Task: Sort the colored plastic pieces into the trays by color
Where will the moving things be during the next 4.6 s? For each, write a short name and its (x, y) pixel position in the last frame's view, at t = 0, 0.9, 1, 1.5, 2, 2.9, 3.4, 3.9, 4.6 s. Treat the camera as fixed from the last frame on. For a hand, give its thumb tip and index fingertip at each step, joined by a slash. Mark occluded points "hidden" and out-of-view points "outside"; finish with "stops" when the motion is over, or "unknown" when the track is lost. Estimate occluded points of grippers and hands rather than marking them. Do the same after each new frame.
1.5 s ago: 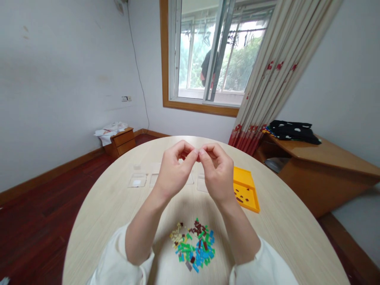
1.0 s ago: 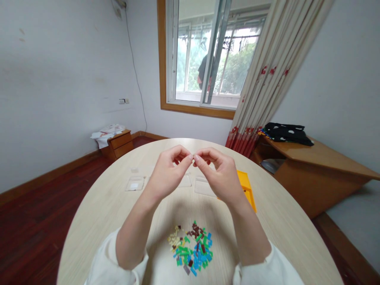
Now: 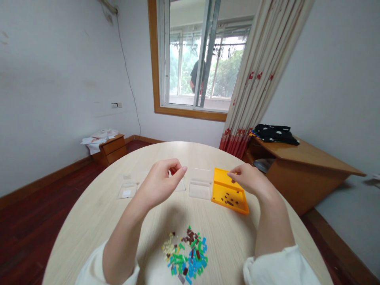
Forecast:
small brown plastic piece: hidden hidden hidden hidden (186, 236) (192, 225) (227, 191) hidden hidden
left hand: (188, 167)/(180, 180) (184, 171)/(180, 182) (182, 178)/(180, 186) (175, 212)/(174, 219) (174, 219)/(176, 223) (175, 217)/(175, 222) (175, 219)/(175, 225) (176, 220)/(176, 226) (177, 225)/(179, 229)
right hand: (230, 174)/(229, 178) (205, 181)/(203, 180) (201, 191)/(197, 189) (194, 218)/(189, 219) (191, 234)/(186, 236) (191, 224)/(189, 226) (228, 193)/(225, 187) (198, 219)/(192, 219) (188, 231)/(183, 231)

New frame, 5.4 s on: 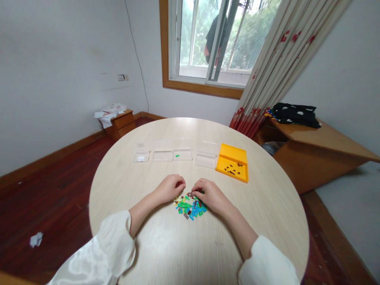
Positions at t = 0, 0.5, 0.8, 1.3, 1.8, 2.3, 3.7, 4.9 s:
small brown plastic piece: hidden (193, 192) (196, 182) (244, 159) hidden hidden hidden hidden
left hand: (184, 185)/(185, 189) (184, 185)/(185, 189) (184, 185)/(185, 189) (185, 186)/(186, 190) (185, 185)/(189, 174) (182, 181)/(181, 184) (180, 187)/(183, 188) (190, 184)/(187, 183)
right hand: (194, 192)/(191, 194) (194, 190)/(193, 193) (197, 181)/(195, 184) (246, 160)/(241, 157) (222, 167)/(219, 166) (196, 187)/(192, 187) (249, 163)/(253, 157) (205, 175)/(204, 176)

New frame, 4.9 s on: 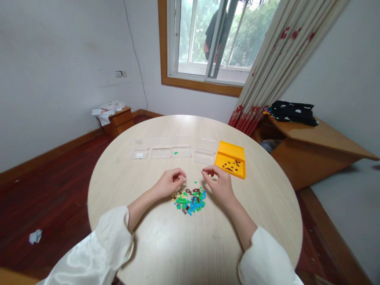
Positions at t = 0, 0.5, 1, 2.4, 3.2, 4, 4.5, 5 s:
small brown plastic piece: (202, 172) (241, 160) hidden hidden hidden hidden hidden hidden
small white plastic piece: hidden hidden (182, 187) (137, 148) hidden hidden hidden hidden
left hand: (188, 180)/(186, 180) (180, 185)/(183, 187) (180, 187)/(183, 190) (136, 148)/(137, 146) (140, 147)/(126, 138) (153, 153)/(150, 161) (183, 191)/(184, 190) (185, 192)/(189, 192)
right hand: (203, 172)/(202, 173) (242, 158)/(242, 156) (233, 160)/(233, 154) (213, 166)/(210, 161) (203, 172)/(199, 171) (188, 192)/(184, 193) (190, 190)/(186, 191) (192, 181)/(188, 179)

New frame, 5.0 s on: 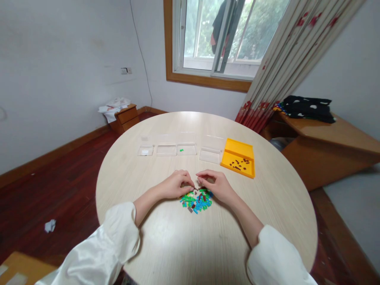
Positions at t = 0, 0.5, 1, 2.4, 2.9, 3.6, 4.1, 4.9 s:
small brown plastic piece: hidden (195, 189) (218, 163) hidden hidden hidden hidden hidden
small brown plastic piece: hidden hidden hidden hidden hidden (203, 186) (204, 186) (237, 163)
right hand: (199, 179)/(195, 177) (196, 189)/(196, 192) (219, 164)/(218, 165) (210, 189)/(204, 189) (208, 189)/(204, 188) (208, 189)/(203, 188) (207, 189)/(202, 189) (239, 161)/(237, 162)

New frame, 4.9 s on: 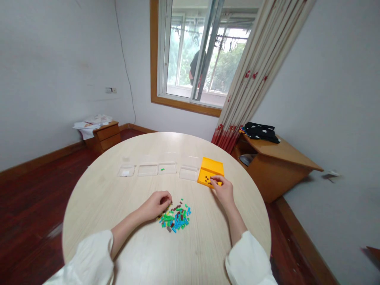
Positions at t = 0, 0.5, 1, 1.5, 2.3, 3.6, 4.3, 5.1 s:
small brown plastic piece: (211, 180) (220, 176) hidden hidden hidden hidden hidden hidden
small brown plastic piece: hidden (172, 202) (171, 198) (174, 196) (181, 198) (203, 179) hidden hidden
left hand: (171, 202)/(171, 205) (172, 201)/(171, 205) (172, 198)/(171, 199) (174, 199)/(172, 199) (169, 197)/(169, 199) (170, 199)/(169, 202) (170, 199)/(169, 202) (169, 195)/(167, 198)
right hand: (211, 179)/(211, 179) (221, 176)/(220, 174) (182, 193)/(179, 191) (177, 196)/(174, 197) (184, 200)/(181, 198) (203, 180)/(202, 181) (197, 186)/(194, 186) (181, 200)/(178, 203)

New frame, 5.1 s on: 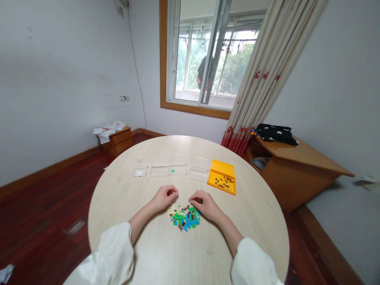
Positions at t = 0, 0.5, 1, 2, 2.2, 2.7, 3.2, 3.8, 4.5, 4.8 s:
small brown plastic piece: hidden (190, 203) (199, 194) hidden hidden hidden hidden hidden hidden hidden
small brown plastic piece: hidden hidden hidden hidden hidden (186, 206) (193, 194) (191, 194) hidden hidden
right hand: (191, 201)/(188, 203) (193, 204)/(189, 204) (200, 194)/(197, 194) (207, 188)/(204, 186) (189, 203)/(186, 201) (188, 205)/(185, 207) (192, 194)/(191, 194) (191, 196)/(191, 195) (187, 209)/(182, 211) (186, 210)/(182, 212)

